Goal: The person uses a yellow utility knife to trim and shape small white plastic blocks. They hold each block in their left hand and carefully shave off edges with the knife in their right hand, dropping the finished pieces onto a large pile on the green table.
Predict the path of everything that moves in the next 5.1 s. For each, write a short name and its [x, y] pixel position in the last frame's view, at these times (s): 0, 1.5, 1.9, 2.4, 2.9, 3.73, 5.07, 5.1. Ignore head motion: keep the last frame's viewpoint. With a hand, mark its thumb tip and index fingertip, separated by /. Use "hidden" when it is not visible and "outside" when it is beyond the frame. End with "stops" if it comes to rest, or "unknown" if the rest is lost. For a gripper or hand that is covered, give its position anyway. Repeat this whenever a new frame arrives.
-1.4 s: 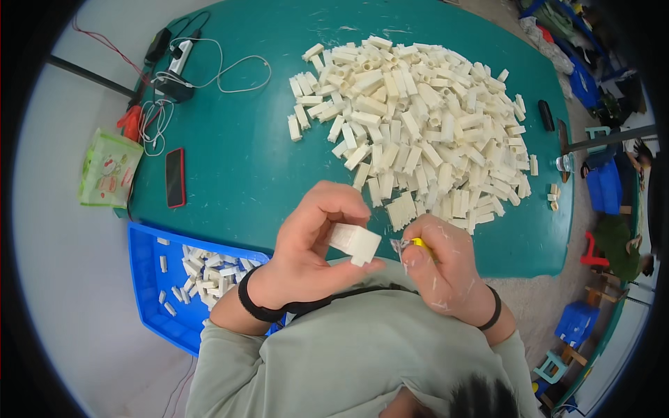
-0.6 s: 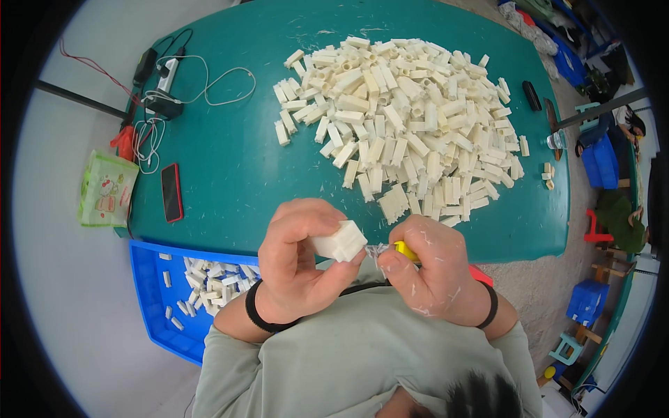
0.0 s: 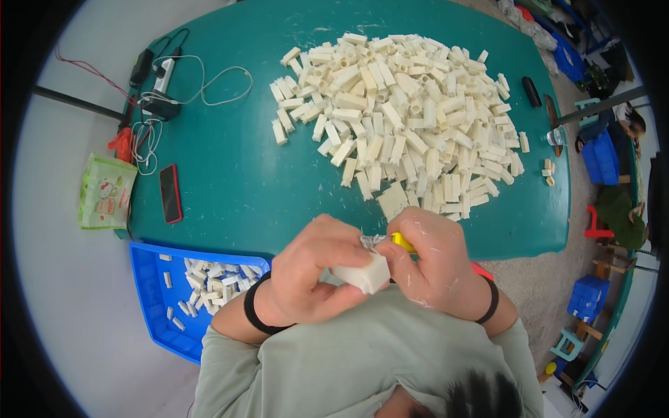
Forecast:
yellow utility knife: [395, 240] [409, 246] [404, 232] [397, 239] [390, 254] [395, 239] [392, 255] [392, 255]
white plastic block: [362, 272] [343, 260] [350, 273] [322, 245] [337, 250] [331, 246] [359, 248] [359, 248]
left hand: [366, 272]/[355, 246] [361, 277]/[355, 244] [366, 295]/[366, 267] [350, 268]/[330, 222] [349, 266]/[338, 234] [342, 261]/[331, 231] [350, 261]/[352, 203] [351, 264]/[355, 207]
right hand: [374, 248]/[399, 241] [382, 258]/[410, 247] [379, 240]/[407, 234] [375, 250]/[398, 246] [363, 270]/[392, 253] [372, 245]/[391, 246] [362, 272]/[376, 247] [362, 272]/[377, 248]

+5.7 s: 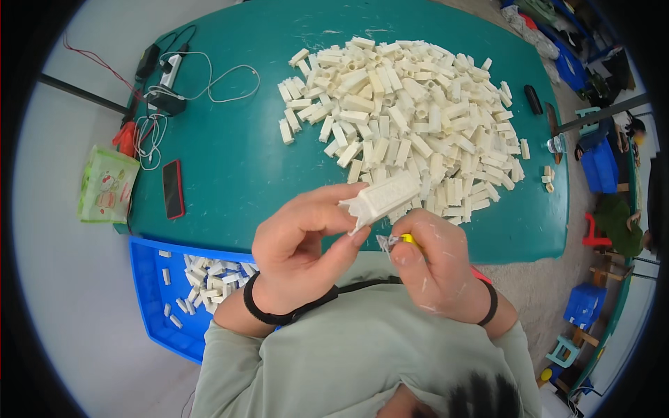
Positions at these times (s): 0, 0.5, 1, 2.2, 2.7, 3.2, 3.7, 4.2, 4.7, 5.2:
yellow utility knife: [403, 239] [402, 239] [401, 233] [421, 188] [418, 181] [429, 216] [457, 226] [461, 219] [419, 239] [418, 243]
white plastic block: [285, 132] [285, 132] [285, 132] [285, 132] [309, 143] [387, 209] [412, 212] [414, 202] [416, 188] [417, 190]
left hand: [354, 233]/[348, 219] [365, 232]/[361, 223] [359, 235]/[352, 230] [272, 173]/[258, 161] [309, 160]/[304, 127] [374, 233]/[369, 187] [375, 237]/[378, 204] [378, 230]/[384, 210] [373, 237]/[380, 218] [365, 241]/[382, 220]
right hand: [384, 250]/[397, 243] [382, 251]/[400, 245] [376, 243]/[402, 238] [417, 190]/[416, 199] [416, 184]/[417, 192] [395, 234]/[407, 210] [421, 226]/[418, 204] [451, 223]/[438, 215] [398, 250]/[412, 237] [394, 254]/[410, 241]

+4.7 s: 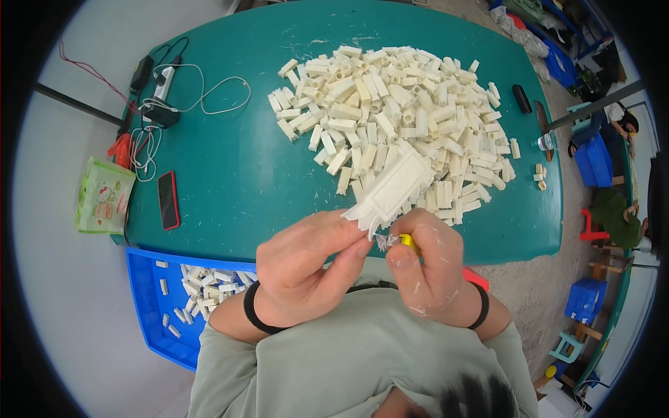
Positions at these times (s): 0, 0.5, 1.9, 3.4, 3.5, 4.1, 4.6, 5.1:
yellow utility knife: [402, 240] [401, 244] [407, 241] [405, 233] [397, 239] [394, 249] [409, 223] [391, 243]
white plastic block: [392, 189] [392, 191] [344, 232] [346, 233] [329, 242] [341, 238] [343, 287] [336, 245]
left hand: [356, 239]/[362, 220] [349, 243]/[363, 222] [358, 250]/[353, 211] [357, 272]/[357, 211] [355, 270]/[345, 208] [350, 265]/[334, 222] [340, 310]/[349, 266] [346, 257]/[332, 237]
right hand: [381, 251]/[396, 239] [377, 255]/[395, 243] [387, 255]/[400, 240] [386, 242]/[403, 239] [380, 249]/[397, 243] [370, 263]/[392, 248] [381, 235]/[405, 227] [372, 250]/[389, 247]

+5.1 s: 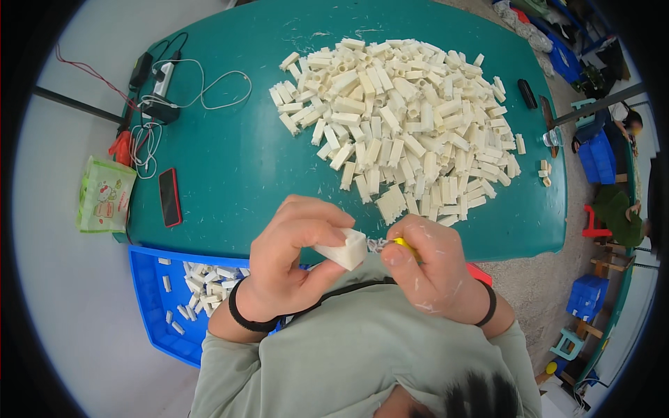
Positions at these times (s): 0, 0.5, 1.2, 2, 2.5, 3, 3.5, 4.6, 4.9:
yellow utility knife: [397, 243] [403, 216] [385, 195] [413, 182] [429, 216] [434, 242] [391, 248] [427, 228] [417, 236]
white plastic block: [342, 249] [345, 268] hidden hidden hidden hidden hidden hidden hidden
white plastic block: [289, 123] [289, 123] [289, 123] [335, 139] [367, 202] [352, 208] [362, 200] [362, 217] [340, 233]
left hand: [352, 259]/[337, 239] [349, 261]/[342, 250] [220, 241]/[211, 230] [325, 149]/[319, 137] [361, 226]/[351, 180] [343, 240]/[340, 223] [350, 244]/[340, 240] [350, 246]/[342, 206] [358, 252]/[359, 210]
right hand: [378, 252]/[395, 248] [381, 222]/[403, 229] [382, 198]/[388, 212] [391, 191]/[398, 187] [394, 220]/[386, 203] [406, 245]/[412, 229] [370, 258]/[386, 247] [381, 232]/[391, 203] [383, 250]/[395, 218]

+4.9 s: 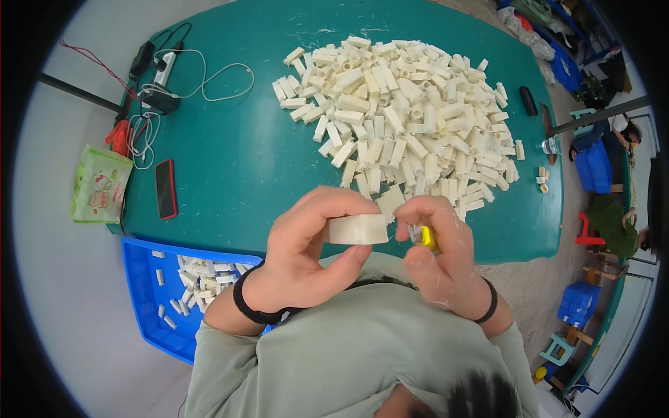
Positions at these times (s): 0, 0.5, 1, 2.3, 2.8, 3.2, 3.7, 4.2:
yellow utility knife: [424, 236] [404, 243] [406, 249] [424, 206] [411, 245] [407, 253] [423, 218] [403, 242]
white plastic block: [356, 230] [356, 225] [363, 231] [385, 263] [344, 234] [361, 233] [368, 289] [349, 242]
left hand: [365, 251]/[370, 208] [367, 250]/[338, 218] [366, 255]/[339, 227] [380, 288]/[379, 258] [363, 266]/[351, 222] [361, 269]/[348, 220] [359, 311]/[363, 264] [357, 253]/[342, 230]
right hand: [391, 249]/[403, 217] [380, 254]/[400, 246] [378, 259]/[404, 249] [398, 212]/[417, 215] [383, 258]/[405, 245] [378, 269]/[403, 250] [392, 234]/[416, 223] [378, 253]/[398, 245]

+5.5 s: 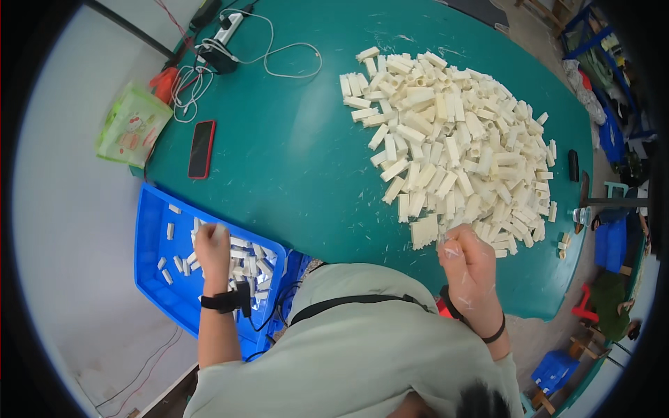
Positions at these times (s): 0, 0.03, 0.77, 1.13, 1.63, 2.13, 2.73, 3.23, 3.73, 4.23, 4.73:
yellow utility knife: [443, 237] [443, 235] [470, 215] [476, 236] [473, 294] [483, 289] [450, 294] [452, 294] [489, 291] [466, 291] [451, 290]
white plastic block: [390, 147] [390, 147] [388, 141] [440, 217] [431, 269] [446, 264] [464, 253] [461, 255] [449, 290] [425, 274] [422, 283]
left hand: [238, 227]/[228, 220] [229, 231]/[220, 223] [387, 153]/[377, 143] [418, 237]/[427, 182] [423, 279]/[423, 223] [413, 278]/[419, 247] [415, 284]/[427, 274] [414, 286]/[421, 281] [406, 299]/[409, 276] [417, 290]/[431, 252] [412, 284]/[407, 257]
right hand: [440, 245]/[441, 254] [440, 242]/[441, 251] [471, 222]/[465, 231] [458, 242]/[460, 234] [431, 298]/[457, 281] [450, 276]/[472, 249] [430, 299]/[442, 289] [431, 294]/[448, 287] [457, 288]/[464, 273] [439, 297]/[457, 271] [429, 296]/[445, 286]

